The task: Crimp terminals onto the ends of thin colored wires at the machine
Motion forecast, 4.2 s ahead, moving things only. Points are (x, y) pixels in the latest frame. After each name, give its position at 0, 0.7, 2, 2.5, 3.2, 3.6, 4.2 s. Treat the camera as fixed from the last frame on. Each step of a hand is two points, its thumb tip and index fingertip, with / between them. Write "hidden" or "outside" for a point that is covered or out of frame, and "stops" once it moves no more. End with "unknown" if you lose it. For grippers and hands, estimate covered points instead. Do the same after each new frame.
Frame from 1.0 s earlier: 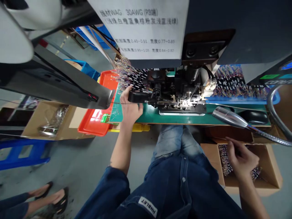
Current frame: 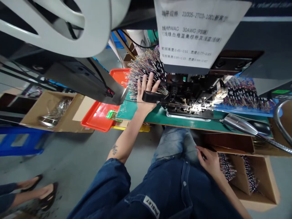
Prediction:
multicolored wire harness with black sleeve: (203, 157) (200, 155) (174, 136) (182, 138) (186, 135) (196, 133) (193, 133)
left hand: (160, 93)/(160, 85) (150, 112)/(150, 112) (156, 124)/(159, 122) (183, 129)/(182, 130) (191, 131)/(187, 134) (196, 135)/(192, 136) (195, 136)/(191, 137)
right hand: (198, 150)/(194, 147) (195, 150)/(191, 148) (175, 137)/(171, 145) (195, 134)/(184, 136) (193, 140)/(191, 138) (196, 131)/(197, 134) (202, 126)/(200, 124)

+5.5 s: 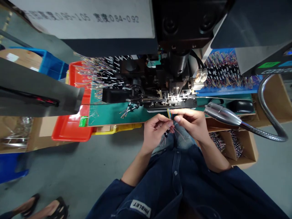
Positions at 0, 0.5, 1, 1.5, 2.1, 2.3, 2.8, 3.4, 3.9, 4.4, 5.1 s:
multicolored wire harness with black sleeve: (170, 123) (169, 119) (168, 115) stops
left hand: (174, 121)/(170, 124) (172, 117)/(168, 120) (169, 112)/(166, 114) (169, 112)/(167, 114) (170, 111)/(167, 113) (169, 111)/(167, 112) (171, 112)/(168, 115) (170, 112)/(168, 115) (169, 111)/(167, 113) (170, 112)/(168, 115) (169, 113)/(166, 115)
right hand: (172, 117)/(168, 114) (170, 109)/(166, 114) (171, 101)/(167, 109) (171, 101)/(169, 114) (170, 101)/(167, 111) (170, 101)/(167, 110) (170, 104)/(169, 112) (172, 102)/(169, 111) stops

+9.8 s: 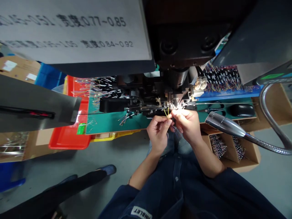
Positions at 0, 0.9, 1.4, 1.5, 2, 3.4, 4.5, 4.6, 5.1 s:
multicolored wire harness with black sleeve: (171, 122) (171, 122) (172, 122) (172, 122) (173, 123) (237, 181) (272, 92) (266, 86) hidden
left hand: (170, 119)/(168, 122) (170, 119)/(168, 122) (171, 119)/(169, 121) (171, 119)/(169, 122) (171, 119)/(169, 122) (234, 181)/(232, 174) (215, 153)/(214, 153) (214, 152)/(213, 153) (141, 121)/(138, 117)
right hand: (171, 110)/(169, 120) (171, 110)/(170, 118) (171, 110)/(168, 118) (170, 111)/(167, 117) (171, 109)/(166, 116) (249, 194)/(241, 184) (264, 98)/(258, 105) (260, 92)/(253, 99) unknown

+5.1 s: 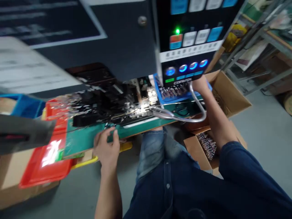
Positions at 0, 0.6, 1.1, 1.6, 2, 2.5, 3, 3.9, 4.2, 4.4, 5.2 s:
multicolored wire harness with black sleeve: (110, 127) (114, 138) (131, 147) (149, 143) (150, 143) (150, 143) (148, 146) (145, 134) (144, 133) (144, 129) (142, 126)
left hand: (119, 129)/(118, 126) (115, 136)/(114, 138) (128, 145)/(128, 149) (127, 135)/(134, 138) (144, 133)/(144, 136) (153, 137)/(150, 137) (150, 134)/(149, 137) (147, 135)/(145, 137) (147, 137)/(144, 137) (144, 130)/(144, 132) (139, 121)/(140, 124)

